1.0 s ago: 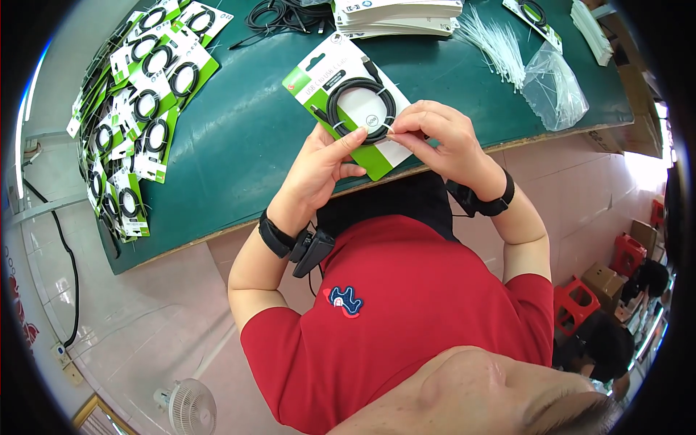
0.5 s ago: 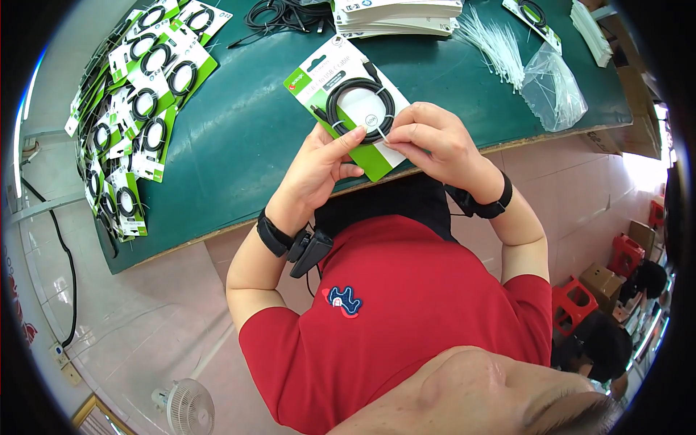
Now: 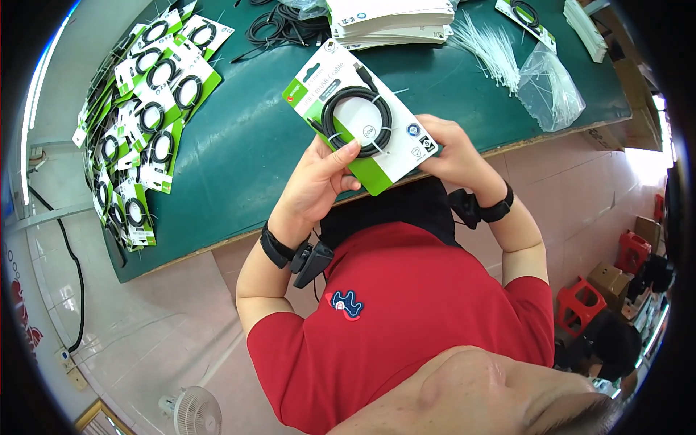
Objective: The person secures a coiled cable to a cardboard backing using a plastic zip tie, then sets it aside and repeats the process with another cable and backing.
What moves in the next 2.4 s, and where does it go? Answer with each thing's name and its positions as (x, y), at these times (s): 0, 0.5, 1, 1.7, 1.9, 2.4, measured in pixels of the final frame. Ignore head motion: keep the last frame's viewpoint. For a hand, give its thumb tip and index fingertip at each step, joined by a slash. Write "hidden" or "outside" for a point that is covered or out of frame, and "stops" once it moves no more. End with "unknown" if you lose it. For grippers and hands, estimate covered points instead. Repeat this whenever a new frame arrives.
green and white card with zip-tied black cable coil: (357, 116) (369, 123) (371, 127) (349, 136) (345, 151) (287, 153)
left hand: (353, 138)/(355, 121) (356, 147)/(361, 127) (372, 160)/(371, 134) (365, 168)/(350, 142) (357, 177)/(345, 152) (284, 170)/(277, 153)
right hand: (409, 149)/(402, 133) (405, 160)/(403, 140) (405, 164)/(405, 144) (414, 156)/(408, 135) (380, 188)/(369, 176) (346, 185)/(332, 172)

